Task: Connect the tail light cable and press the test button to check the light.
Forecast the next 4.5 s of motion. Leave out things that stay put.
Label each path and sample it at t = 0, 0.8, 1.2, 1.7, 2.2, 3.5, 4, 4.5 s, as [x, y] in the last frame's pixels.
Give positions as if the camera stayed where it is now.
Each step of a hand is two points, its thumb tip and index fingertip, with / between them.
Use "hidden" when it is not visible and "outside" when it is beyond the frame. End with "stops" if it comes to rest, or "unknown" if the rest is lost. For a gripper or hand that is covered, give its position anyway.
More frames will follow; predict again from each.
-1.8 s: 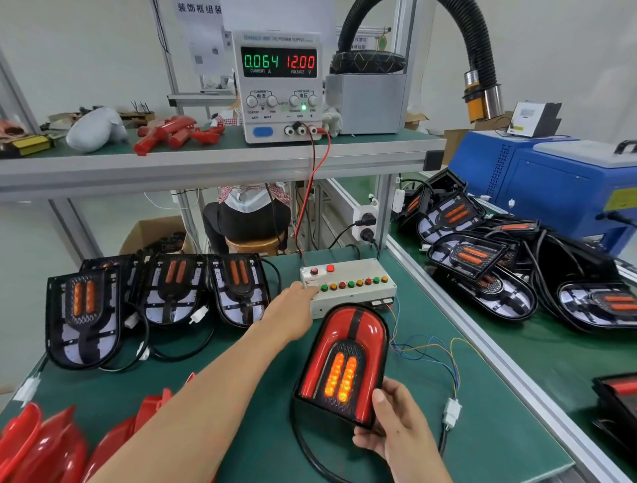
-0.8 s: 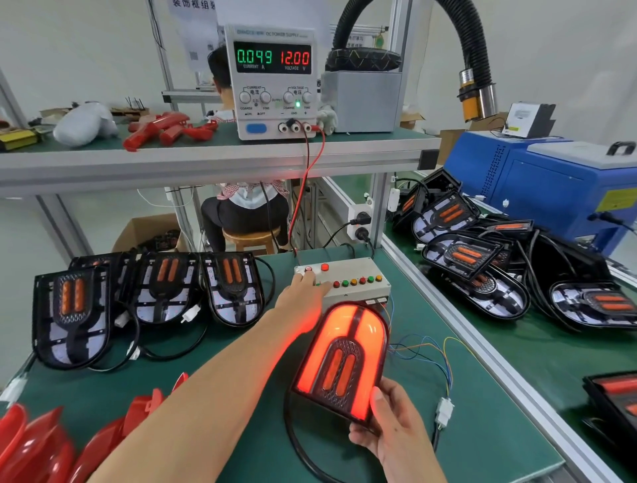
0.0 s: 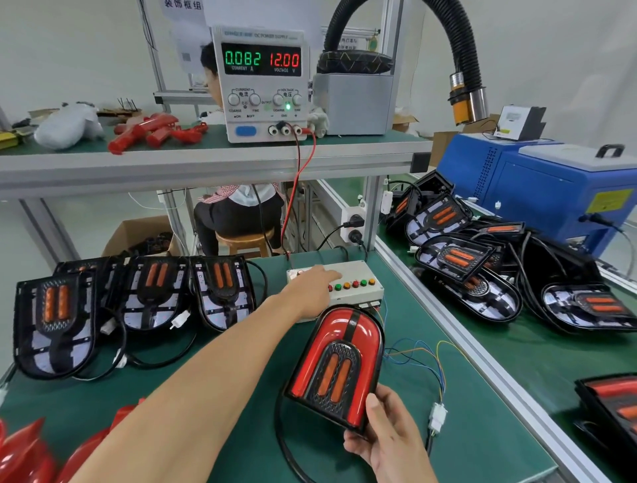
red and black tail light: [336, 367] [340, 364] [340, 365] [339, 366] [307, 401] [304, 407] stops
white test connector with colored wires: [438, 414] [438, 414] [438, 414] [438, 414] [438, 414] [428, 393] [417, 398] [408, 415]
left hand: [320, 288]/[338, 274] [332, 287]/[363, 279] [340, 294]/[364, 280] [336, 286]/[363, 272] [302, 286]/[318, 299] [427, 388]/[452, 411] [417, 394]/[436, 414] [422, 413]/[416, 428]
right hand: [363, 399]/[353, 389] [364, 397]/[356, 388] [365, 397]/[356, 387] [364, 397]/[354, 388] [342, 404]/[330, 404] [421, 400]/[422, 405] [412, 410]/[419, 437] [406, 438]/[417, 459]

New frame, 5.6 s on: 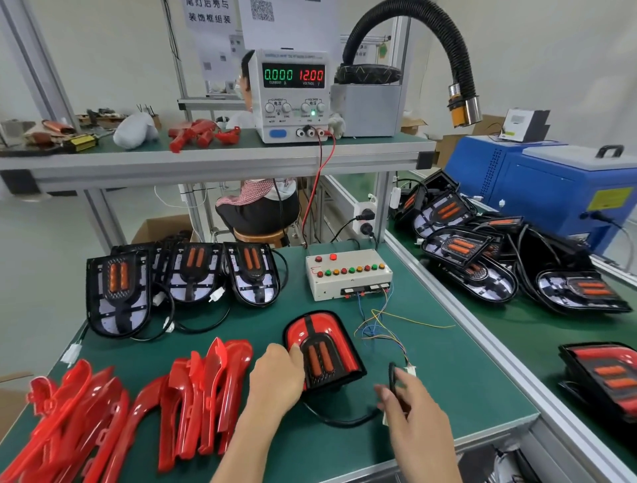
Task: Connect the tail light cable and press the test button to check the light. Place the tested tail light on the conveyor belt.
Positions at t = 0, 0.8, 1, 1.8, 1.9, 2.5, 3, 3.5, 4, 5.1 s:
red and black tail light: [322, 351] [325, 357] [324, 352] [370, 339] [399, 338] outside outside outside outside hidden
left hand: [291, 339]/[287, 363] [295, 352]/[303, 380] [295, 350]/[304, 370] [342, 322]/[343, 327] [370, 315]/[370, 321] outside outside outside outside [294, 356]/[307, 362]
right hand: [380, 390]/[384, 366] [346, 421]/[321, 405] [349, 409]/[338, 402] [407, 343]/[378, 338] [433, 342]/[406, 338] outside outside outside outside [307, 344]/[306, 362]

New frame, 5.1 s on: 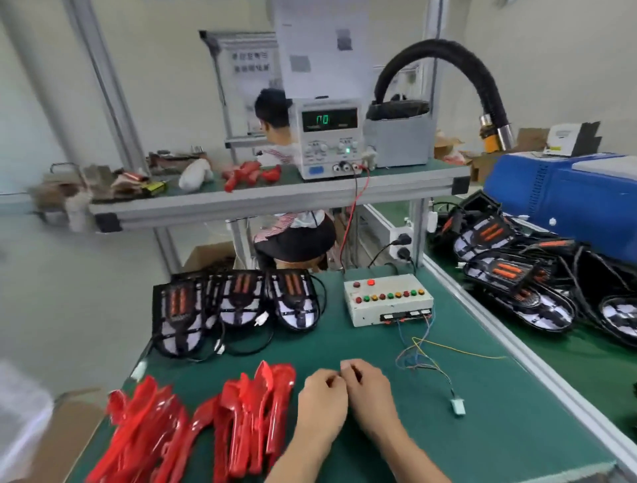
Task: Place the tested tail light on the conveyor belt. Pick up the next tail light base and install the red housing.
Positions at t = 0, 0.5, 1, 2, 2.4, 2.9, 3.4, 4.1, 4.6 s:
black tail light base: [295, 299] [283, 292] [291, 291] [308, 319] [302, 339] [366, 398] [376, 419] [368, 420] [367, 409]
left hand: [334, 382]/[347, 388] [297, 321]/[296, 318] [283, 317]/[278, 316] [272, 335]/[286, 336] [260, 321]/[268, 330] [331, 358]/[343, 357] [347, 371]/[354, 373] [278, 355]/[273, 369] [267, 381]/[246, 400]
right hand: [346, 369]/[346, 388] [325, 328]/[323, 344] [311, 303]/[310, 300] [341, 323]/[341, 331] [365, 337]/[351, 319] unknown

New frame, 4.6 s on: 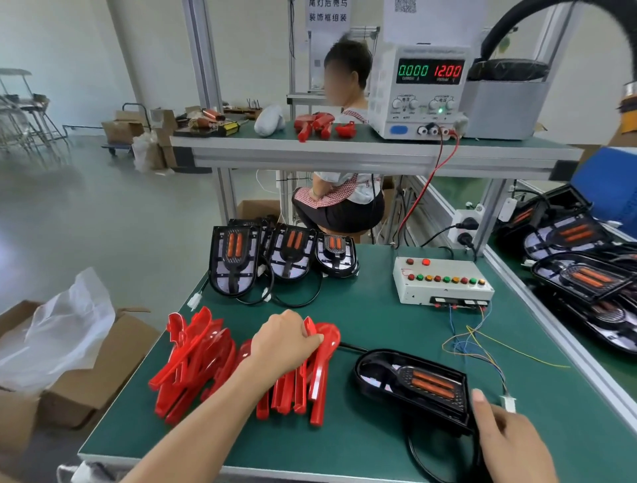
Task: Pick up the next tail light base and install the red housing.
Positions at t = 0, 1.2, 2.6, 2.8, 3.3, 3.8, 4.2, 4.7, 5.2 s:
black tail light base: [415, 386] [416, 389] [416, 396] [416, 396] [413, 399] stops
curved red housing piece: hidden [407, 318] [417, 359] [414, 359] [410, 361] [412, 362] [411, 363] [410, 365] [408, 368]
left hand: [317, 336]/[297, 349] [378, 298]/[392, 318] [388, 334]/[379, 351] [397, 348]/[386, 348] [392, 352]/[385, 345] [392, 350]/[388, 335] [382, 355]/[383, 340] [375, 362]/[383, 348] [372, 362]/[380, 350]
right hand: [471, 389]/[466, 432] [430, 366]/[436, 373] [449, 387]/[453, 380] [449, 389]/[455, 378] [448, 385]/[454, 375] [455, 376]/[456, 372] [452, 375]/[452, 373] [451, 370]/[444, 356] [448, 371]/[438, 360]

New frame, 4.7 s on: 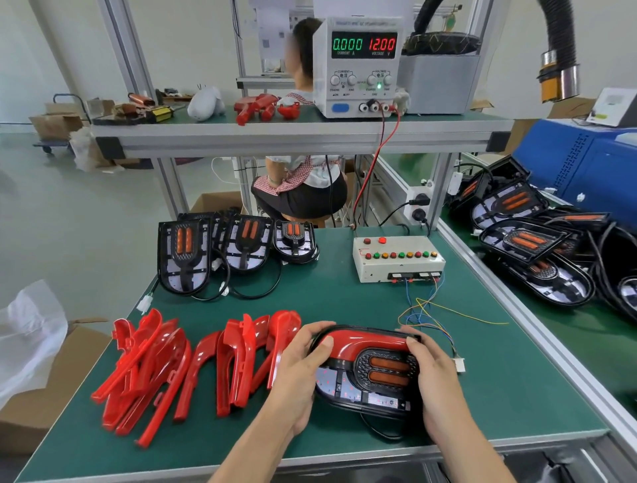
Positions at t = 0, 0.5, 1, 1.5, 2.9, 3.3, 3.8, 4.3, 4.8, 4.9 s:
black tail light base: [367, 370] [365, 373] [365, 377] [363, 377] [367, 361] [367, 361] [367, 363] [368, 364] [368, 351] [359, 344]
curved red housing piece: [365, 342] [363, 344] [367, 346] [368, 346] [369, 330] [369, 330] [369, 332] [369, 333] [372, 319] [369, 315]
left hand: [331, 343]/[338, 329] [328, 343]/[336, 331] [360, 315]/[338, 346] [367, 325]/[339, 349] [343, 327]/[344, 328] [341, 325]/[345, 329] [330, 332]/[338, 333] [324, 336]/[332, 335] [319, 332]/[328, 320] [311, 312]/[333, 310]
right hand: [404, 340]/[397, 328] [402, 342]/[391, 333] [398, 341]/[388, 333] [396, 341]/[386, 333] [406, 339]/[392, 337] [406, 341]/[394, 337] [405, 337]/[392, 336] [411, 342]/[393, 332] [415, 339]/[393, 341] [408, 344]/[398, 346]

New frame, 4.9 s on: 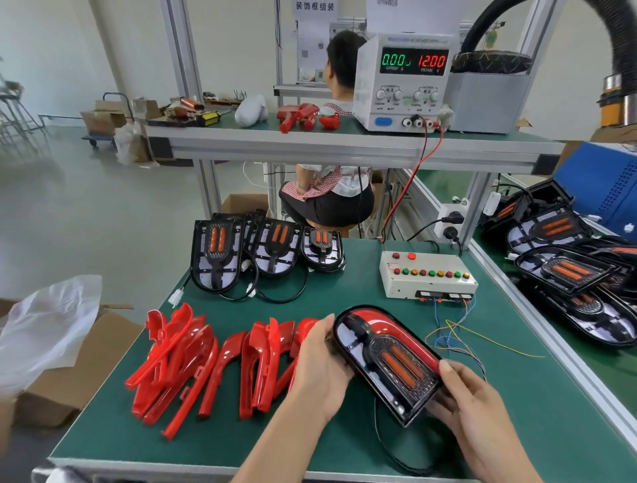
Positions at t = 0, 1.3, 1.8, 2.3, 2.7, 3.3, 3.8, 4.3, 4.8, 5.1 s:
black tail light base: [387, 362] [375, 377] [376, 376] [375, 375] [377, 376] [378, 378] [382, 365] [397, 390] [399, 376] [399, 378]
curved red housing piece: [397, 333] [396, 363] [399, 362] [400, 364] [400, 366] [402, 369] [406, 358] [423, 400] [411, 401] [414, 403]
curved red housing piece: [193, 389] [198, 347] [257, 295] [349, 320] [361, 336] [363, 347] [363, 337] [380, 356] [396, 341] [396, 345]
left hand: [339, 323]/[360, 324] [208, 350]/[198, 356] [251, 297]/[259, 294] [352, 322]/[342, 336] [363, 335]/[348, 332] [364, 345]/[354, 333] [361, 349]/[355, 314] [377, 363]/[383, 325] [366, 338]/[358, 335] [374, 339]/[367, 334]
right hand: [438, 367]/[426, 368] [390, 403]/[402, 364] [395, 392]/[409, 358] [400, 386]/[406, 365] [400, 386]/[405, 363] [403, 391]/[405, 369] [402, 384]/[410, 363] [403, 319]/[401, 309] [414, 322]/[411, 333] [421, 327]/[419, 334]

